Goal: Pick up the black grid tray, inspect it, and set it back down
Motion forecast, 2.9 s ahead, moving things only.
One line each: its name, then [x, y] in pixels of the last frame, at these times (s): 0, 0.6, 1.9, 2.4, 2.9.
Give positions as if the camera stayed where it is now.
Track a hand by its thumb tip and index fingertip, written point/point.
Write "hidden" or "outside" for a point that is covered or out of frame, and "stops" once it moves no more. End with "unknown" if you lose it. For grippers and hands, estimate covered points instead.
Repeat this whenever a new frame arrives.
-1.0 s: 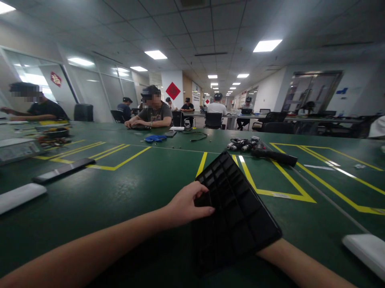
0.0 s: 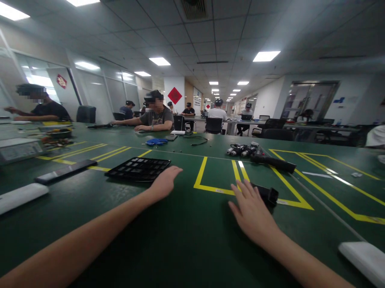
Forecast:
black grid tray: [139, 169] [139, 169] [139, 169] [144, 169] [165, 168]
black handle-shaped plastic part: [265, 194] [265, 194] [255, 190] stops
left hand: [169, 177]/[181, 171] [214, 262]/[224, 222] [173, 190]/[176, 191] [147, 161]/[145, 163] [164, 170]/[156, 176]
right hand: [231, 202]/[232, 186] [218, 222]/[215, 205] [255, 195]/[252, 185] [255, 194]/[252, 185] [253, 194]/[249, 185]

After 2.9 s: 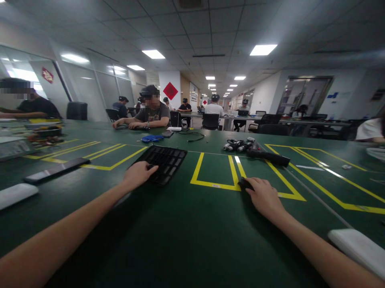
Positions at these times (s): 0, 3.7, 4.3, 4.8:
black grid tray: [159, 165] [225, 216] [226, 214] [178, 166]
black handle-shaped plastic part: [248, 186] hidden hidden [238, 184]
left hand: [158, 167]/[150, 172] [201, 202]/[201, 198] [200, 202]/[197, 194] [172, 170]/[166, 167]

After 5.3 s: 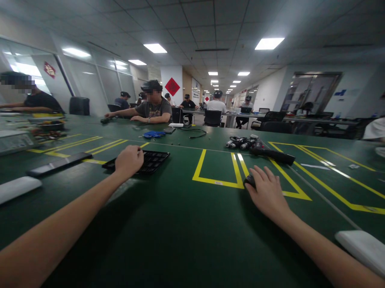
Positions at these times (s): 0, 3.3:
black grid tray: [138, 162] [235, 205]
left hand: [146, 153]/[145, 153] [212, 202]/[206, 190]

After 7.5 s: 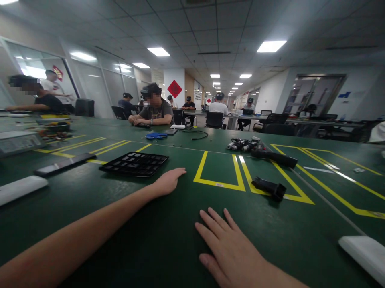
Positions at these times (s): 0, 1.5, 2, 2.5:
black grid tray: [135, 164] [137, 164] [148, 161] [156, 158]
black handle-shaped plastic part: [269, 188] [262, 184] [263, 185] [255, 186]
left hand: [178, 177]/[186, 173] [148, 157]/[141, 160] unknown
right hand: [201, 262]/[193, 228] [262, 186]/[263, 180] [262, 187]/[263, 180] [253, 188]/[252, 178]

